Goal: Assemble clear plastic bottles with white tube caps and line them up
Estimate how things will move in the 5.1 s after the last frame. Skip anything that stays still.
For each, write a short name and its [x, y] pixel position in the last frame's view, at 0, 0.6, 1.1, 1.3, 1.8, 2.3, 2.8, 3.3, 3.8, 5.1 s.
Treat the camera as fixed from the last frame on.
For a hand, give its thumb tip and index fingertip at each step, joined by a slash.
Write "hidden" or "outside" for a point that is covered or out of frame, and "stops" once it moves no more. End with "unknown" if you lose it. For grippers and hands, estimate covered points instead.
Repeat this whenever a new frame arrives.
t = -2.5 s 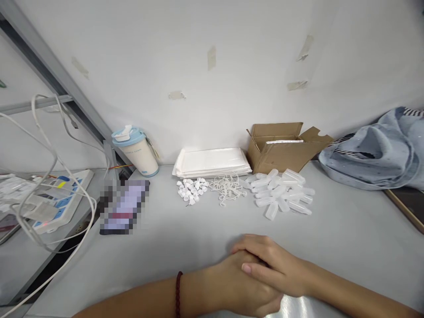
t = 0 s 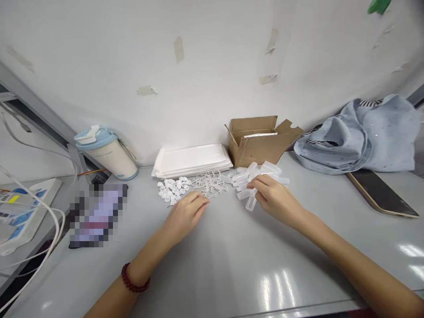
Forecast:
clear plastic bottle: [251, 202] [242, 205] [237, 211] [225, 231] [229, 225] [230, 225] [231, 226] [232, 214] [232, 224] [236, 221]
white tube cap: hidden hidden [217, 214] [226, 212] [221, 205] [219, 206] [224, 203] [229, 200] [224, 207] [226, 197]
left hand: [206, 204]/[211, 207] [202, 195]/[205, 198] [216, 214]/[221, 216] [218, 217]/[222, 219] [222, 222]/[231, 222] [223, 223]/[230, 221] [222, 219]/[233, 215] [230, 231]/[232, 206] [221, 214]/[222, 204] [227, 226]/[232, 214]
right hand: [262, 190]/[247, 190] [245, 201]/[250, 208] [241, 226]/[238, 227] [233, 248]/[228, 246] [235, 240]/[233, 243] [235, 238]/[231, 240] [235, 235]/[226, 231] [236, 220]/[228, 201] [237, 230]/[227, 213] [232, 220]/[228, 209]

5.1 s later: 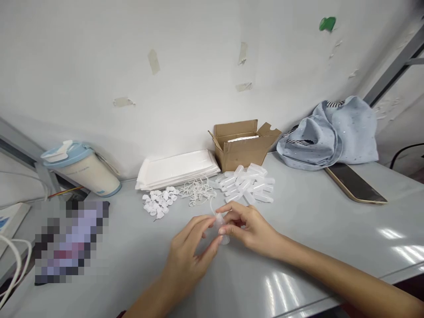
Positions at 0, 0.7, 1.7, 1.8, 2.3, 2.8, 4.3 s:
clear plastic bottle: [223, 229] [214, 227] [202, 225] [203, 225] [210, 227] [206, 229] [207, 237]
white tube cap: [213, 205] hidden [216, 217] [217, 216] [221, 217] [214, 217] [214, 216]
left hand: [215, 236]/[218, 222] [223, 235]/[220, 219] [212, 225]/[210, 221] [213, 225]/[211, 221] [217, 228]/[217, 225] [216, 227]/[213, 231] [218, 236]/[208, 230]
right hand: [219, 228]/[216, 217] [219, 222]/[220, 224] [224, 212]/[215, 222] [224, 213]/[216, 222] [223, 217]/[214, 218] [224, 226]/[209, 217] [214, 226]/[213, 225]

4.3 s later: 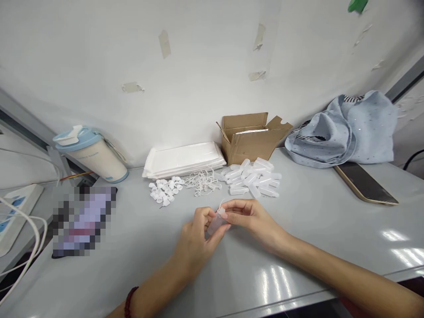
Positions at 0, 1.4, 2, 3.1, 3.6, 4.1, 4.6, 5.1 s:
clear plastic bottle: [214, 224] [178, 225] [169, 228] [163, 230] stops
white tube cap: [221, 206] [185, 207] [177, 210] hidden hidden hidden hidden hidden
clear plastic bottle: [239, 190] [239, 190] [239, 190] hidden [236, 191] [237, 196] [220, 208] [220, 211]
white tube cap: hidden hidden hidden hidden hidden [180, 198] [202, 201] [209, 203]
left hand: [223, 225]/[213, 219] [179, 232]/[185, 216] [169, 239]/[178, 219] [182, 198]/[184, 201] [189, 211]/[200, 200] [187, 193]/[186, 182] [200, 204]/[203, 205] [202, 206]/[212, 204]
right hand: [221, 215]/[219, 213] [226, 215]/[221, 212] [225, 213]/[222, 212] [232, 202]/[227, 201] [244, 197]/[232, 194] [243, 198]/[231, 198] [231, 212]/[233, 217] [222, 218]/[225, 210]

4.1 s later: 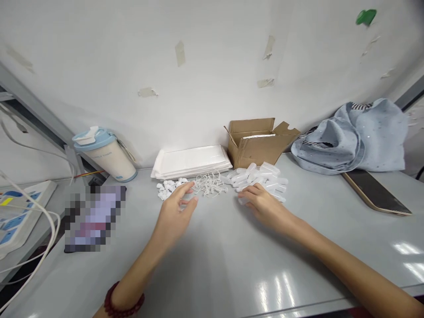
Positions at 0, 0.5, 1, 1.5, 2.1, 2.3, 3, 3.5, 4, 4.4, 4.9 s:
clear plastic bottle: [243, 200] [229, 210] [229, 213] [230, 218] [232, 213] [233, 211] [233, 225] [231, 216] [229, 223] [186, 227] [182, 231]
white tube cap: [188, 199] [210, 203] [217, 205] [226, 198] [226, 197] [229, 195] [229, 205] [230, 198] [224, 199] [192, 207] [189, 207]
left hand: [195, 195]/[193, 183] [209, 205]/[211, 207] [211, 208]/[221, 206] [215, 219]/[232, 209] [220, 230]/[237, 219] [221, 231]/[238, 224] [228, 230]/[233, 207] [225, 225]/[232, 211] [225, 228]/[231, 210] [184, 238]/[191, 219] [175, 243]/[185, 227]
right hand: [249, 202]/[237, 201] [239, 215]/[242, 219] [230, 220]/[233, 213] [230, 225]/[222, 203] [232, 222]/[226, 206] [233, 218]/[227, 205] [233, 220]/[221, 214] [228, 221]/[222, 207] [228, 225]/[219, 213] [238, 206]/[233, 206] [235, 211]/[231, 213]

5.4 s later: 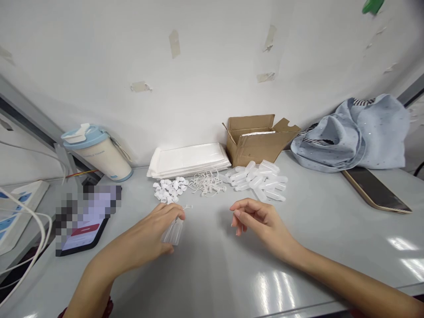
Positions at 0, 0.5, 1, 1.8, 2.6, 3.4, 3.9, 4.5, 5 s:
white tube cap: [185, 208] hidden hidden hidden [178, 215] [178, 212] [178, 211] stops
white tube cap: [189, 208] [184, 207] [182, 206] [181, 204] [183, 208] stops
left hand: [166, 244]/[184, 224] [160, 246]/[189, 218] [188, 241]/[191, 221] [171, 238]/[188, 220] [160, 262]/[175, 220] [174, 245]/[182, 222] [167, 244]/[180, 227] [169, 246]/[172, 235] [168, 243]/[167, 240]
right hand: [234, 211]/[230, 214] [233, 211]/[231, 216] [233, 213]/[230, 218] [232, 214]/[230, 219] [177, 253]/[179, 212] [180, 245]/[176, 218] [179, 247]/[175, 223] [177, 247]/[177, 221] [176, 246]/[178, 220]

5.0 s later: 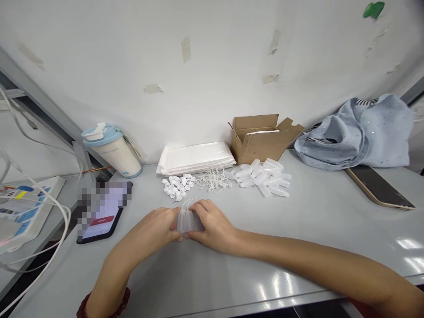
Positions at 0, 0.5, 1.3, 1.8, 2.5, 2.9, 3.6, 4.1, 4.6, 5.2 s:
clear plastic bottle: [182, 221] [181, 222] [180, 231] hidden hidden hidden hidden hidden hidden hidden
clear plastic bottle: [247, 183] [247, 183] [246, 183] [246, 184] [246, 189] [244, 195] [237, 205] [239, 206] [238, 205] [238, 219]
tangled white tube caps: hidden hidden hidden hidden hidden [212, 197] [226, 199] [228, 197] [228, 208] [233, 204]
left hand: [178, 233]/[177, 231] [177, 232]/[175, 232] [205, 199]/[200, 198] [203, 204]/[213, 195] [209, 200]/[214, 191] [207, 193]/[211, 194] [214, 185]/[212, 186] [216, 186]/[215, 186] [226, 197]/[227, 200] [224, 191]/[225, 195]
right hand: [186, 237]/[187, 213] [185, 237]/[187, 213] [246, 178]/[244, 173] [257, 184]/[246, 184] [258, 189]/[245, 188] [252, 195]/[240, 194] [243, 211]/[233, 199] [243, 212]/[234, 195] [244, 213]/[232, 199] [243, 226]/[230, 215]

